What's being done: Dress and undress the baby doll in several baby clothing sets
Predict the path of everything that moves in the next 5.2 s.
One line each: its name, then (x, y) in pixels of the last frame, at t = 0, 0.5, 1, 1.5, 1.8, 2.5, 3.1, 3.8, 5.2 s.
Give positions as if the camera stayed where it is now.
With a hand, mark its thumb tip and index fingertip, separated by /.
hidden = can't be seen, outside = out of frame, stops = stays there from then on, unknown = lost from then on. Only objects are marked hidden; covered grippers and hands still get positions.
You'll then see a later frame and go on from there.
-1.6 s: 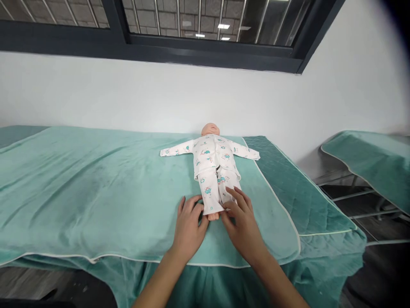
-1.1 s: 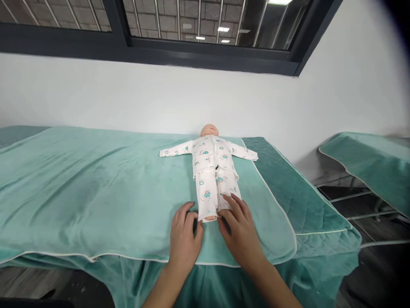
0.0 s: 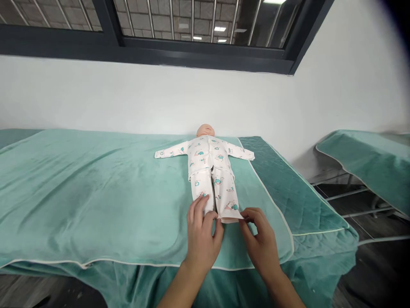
left hand: (215, 219)/(219, 218) (210, 224)/(207, 210) (207, 221)/(205, 212) (204, 222)/(210, 212) (204, 223)/(205, 212) (204, 224)/(206, 217) (204, 226)/(203, 217) (202, 227)/(199, 218) (192, 232)/(195, 228)
right hand: (243, 219)/(240, 216) (240, 222)/(240, 215) (238, 224)/(238, 213) (237, 225)/(238, 214) (238, 225)/(239, 214) (238, 225)/(239, 214) (238, 225)/(239, 213) (238, 225)/(238, 214) (219, 170)/(214, 170)

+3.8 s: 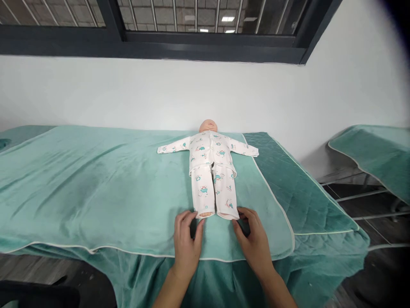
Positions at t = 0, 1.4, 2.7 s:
left hand: (199, 221)/(197, 213) (190, 226)/(193, 222) (191, 228)/(196, 223)
right hand: (236, 221)/(237, 210) (219, 166)/(214, 166) (225, 202)/(219, 194)

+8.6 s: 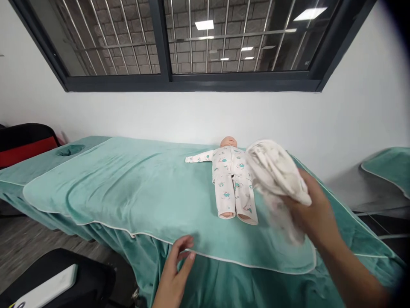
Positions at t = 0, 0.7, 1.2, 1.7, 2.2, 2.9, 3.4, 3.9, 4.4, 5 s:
bundle of cream baby clothes: (277, 181) (303, 206) stops
left hand: (193, 251)/(192, 238) (204, 230)/(206, 227) (227, 144)/(230, 142) (229, 145)/(232, 144) (229, 145)/(233, 143) (229, 152)/(231, 149) (230, 151)/(232, 149) stops
right hand: (281, 190)/(289, 169) (275, 192)/(282, 178) (235, 146)/(235, 143) (234, 146)/(231, 145) (233, 146)/(233, 145) (237, 152)/(234, 151) (236, 152)/(233, 152) (236, 153)/(234, 151) (236, 153)/(233, 146) (236, 154)/(234, 147)

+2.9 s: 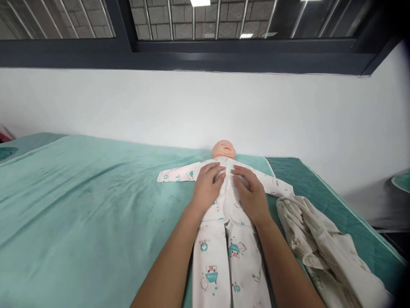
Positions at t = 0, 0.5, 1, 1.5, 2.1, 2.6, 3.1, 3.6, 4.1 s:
left hand: (224, 174)/(227, 169) (225, 173)/(229, 170) (227, 175)/(230, 174) (228, 175)/(231, 171) (228, 175)/(232, 174) (227, 174)/(231, 175) (230, 190)/(230, 190) (231, 192)/(229, 193) (230, 191)/(228, 193)
right hand: (237, 178)/(232, 174) (236, 178)/(230, 176) (235, 178)/(231, 175) (235, 179)/(231, 165) (235, 179)/(233, 166) (241, 177)/(238, 167) (237, 182)/(237, 185) (235, 190)/(233, 190) (232, 191)/(232, 191)

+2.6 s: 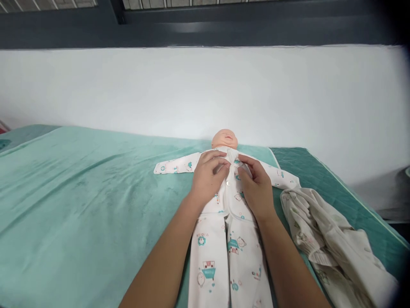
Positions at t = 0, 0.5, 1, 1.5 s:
left hand: (227, 166)/(232, 167) (230, 182)/(230, 182) (231, 185)/(228, 186) (230, 184)/(228, 186)
right hand: (242, 169)/(239, 157) (238, 173)/(238, 177) (235, 183)/(233, 182) (232, 183)/(232, 184)

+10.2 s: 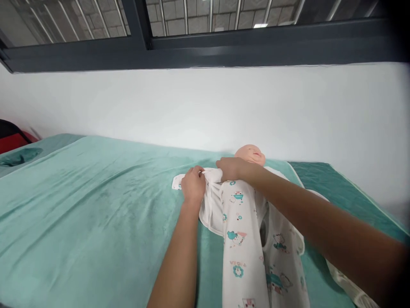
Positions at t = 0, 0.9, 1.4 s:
baby doll: (250, 185) (261, 187) (250, 184)
left hand: (199, 175)/(204, 171) (194, 177)/(190, 169) (201, 180)/(203, 168)
right hand: (221, 182)/(221, 175) (220, 172)/(219, 169) (228, 169)/(223, 164)

